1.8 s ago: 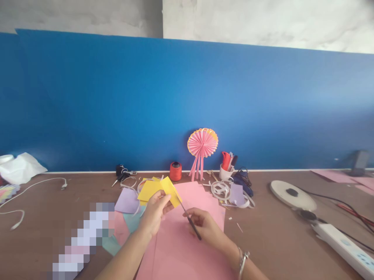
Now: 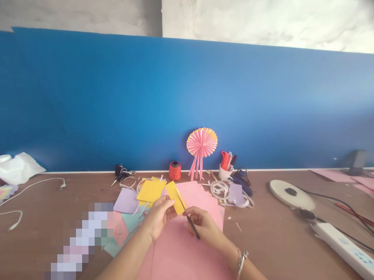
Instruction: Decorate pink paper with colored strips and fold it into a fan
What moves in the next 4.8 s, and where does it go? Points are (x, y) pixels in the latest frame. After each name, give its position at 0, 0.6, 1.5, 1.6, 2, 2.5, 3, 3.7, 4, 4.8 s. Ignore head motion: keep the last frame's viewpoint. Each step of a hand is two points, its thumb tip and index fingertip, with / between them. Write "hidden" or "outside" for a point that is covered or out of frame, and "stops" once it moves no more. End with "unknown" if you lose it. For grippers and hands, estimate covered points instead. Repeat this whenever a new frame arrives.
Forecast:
black-handled scissors: (189, 218) (189, 218) (189, 216) (189, 217) (189, 216) (189, 216) (189, 215) (189, 215) (191, 211) (188, 217)
narrow yellow paper rectangle: (175, 198) (175, 199) (178, 200) (178, 200) (178, 200) (178, 201) (178, 201) (179, 206) (172, 197) (167, 192)
left hand: (177, 200)/(177, 200) (178, 201)/(177, 200) (179, 204)/(178, 204) (180, 204)/(178, 204) (181, 204)/(178, 205) (181, 205)/(179, 205) (180, 204)/(179, 205) (182, 209)/(180, 210) (175, 201)/(174, 201) (170, 194)/(168, 195)
right hand: (186, 227)/(184, 217) (186, 226)/(185, 217) (184, 224)/(186, 218) (183, 224)/(186, 217) (184, 223)/(186, 218) (183, 223)/(186, 218) (184, 223)/(186, 218) (183, 223)/(186, 219) (185, 218)/(187, 214) (184, 225)/(184, 219)

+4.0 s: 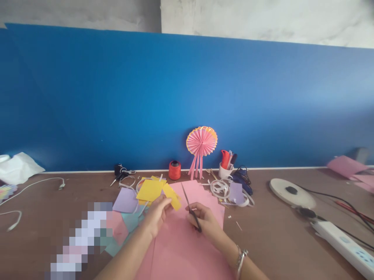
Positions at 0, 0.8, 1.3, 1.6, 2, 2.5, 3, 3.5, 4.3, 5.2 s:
black-handled scissors: (191, 210) (188, 217) stops
left hand: (175, 200)/(174, 200) (170, 193)/(168, 195) (173, 195)/(168, 198) (173, 196)/(169, 199) (173, 196)/(169, 200) (173, 195)/(171, 198) (172, 196)/(170, 198) (173, 196)/(170, 198) (177, 200)/(179, 197) (180, 203)/(179, 204)
right hand: (185, 217)/(187, 213) (184, 224)/(184, 219) (183, 227)/(184, 220) (183, 227)/(184, 220) (183, 227)/(184, 221) (183, 228)/(184, 221) (185, 228)/(183, 220) (187, 229)/(184, 220) (185, 227)/(183, 219) (185, 227)/(184, 219)

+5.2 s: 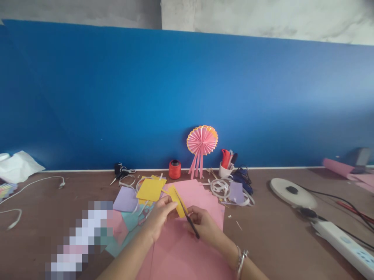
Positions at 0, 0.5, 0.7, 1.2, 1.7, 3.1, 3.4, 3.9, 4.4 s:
black-handled scissors: (188, 217) (188, 216) (188, 216) (188, 215) (188, 215) (206, 199) (214, 199) (217, 203) (218, 202)
narrow yellow paper rectangle: (176, 201) (177, 203) (177, 203) (178, 203) (178, 204) (160, 187) (161, 190) (167, 196) (165, 194)
left hand: (180, 203)/(179, 203) (180, 205)/(180, 205) (180, 206)/(180, 204) (181, 206)/(181, 205) (180, 204)/(179, 206) (166, 192)/(166, 193) (164, 194)/(160, 190) (164, 199)/(167, 195) (169, 244)/(173, 249)
right hand: (184, 226)/(184, 218) (182, 225)/(183, 219) (182, 225)/(183, 218) (182, 225)/(184, 219) (184, 221)/(185, 216) (203, 202)/(204, 194) (215, 202)/(216, 200) (217, 206)/(217, 201) (194, 199)/(192, 200)

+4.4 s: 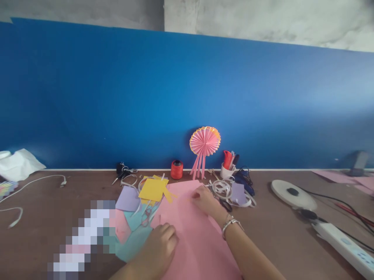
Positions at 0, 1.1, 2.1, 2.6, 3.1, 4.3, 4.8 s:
thin yellow paper strip: (190, 198) (172, 213) (172, 214) (171, 214) (172, 214) stops
left hand: (172, 244)/(176, 249) (171, 248)/(176, 238) stops
right hand: (196, 199)/(194, 200) (173, 212)/(175, 217) (174, 212)/(174, 216) (173, 212)/(175, 216) (174, 213)/(176, 216) (174, 213)/(175, 215) (177, 206)/(177, 209)

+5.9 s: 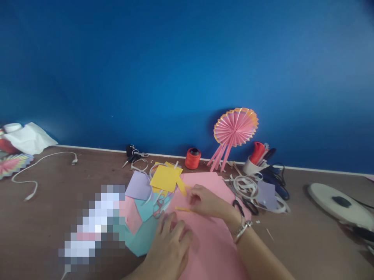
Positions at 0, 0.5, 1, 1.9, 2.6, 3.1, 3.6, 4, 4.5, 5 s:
narrow yellow paper rectangle: (182, 186) (182, 186) (182, 186) (182, 186) (212, 196) (220, 201) (216, 198) stops
left hand: (186, 247)/(191, 235) (186, 246)/(191, 235) (188, 247)/(192, 235) (190, 248)/(191, 237) (185, 244)/(195, 234) (196, 236)/(200, 232) (194, 247)/(199, 234) stops
right hand: (196, 208)/(191, 205) (195, 207)/(190, 206) (188, 208)/(189, 205) (193, 186)/(191, 191) (219, 192)/(212, 191) (221, 197)/(216, 193) (216, 216)/(213, 212) stops

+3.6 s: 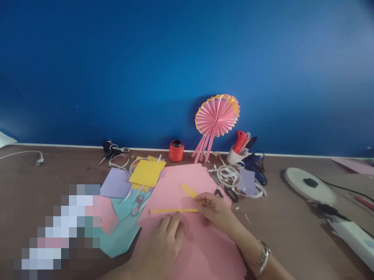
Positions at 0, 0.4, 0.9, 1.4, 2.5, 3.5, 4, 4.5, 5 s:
right hand: (197, 207)/(195, 203) (197, 207)/(196, 203) (196, 207)/(196, 202) (196, 207)/(196, 203) (200, 207)/(197, 203) (205, 210)/(195, 204) (213, 210)/(203, 204) (211, 208)/(197, 202) (205, 198)/(201, 196)

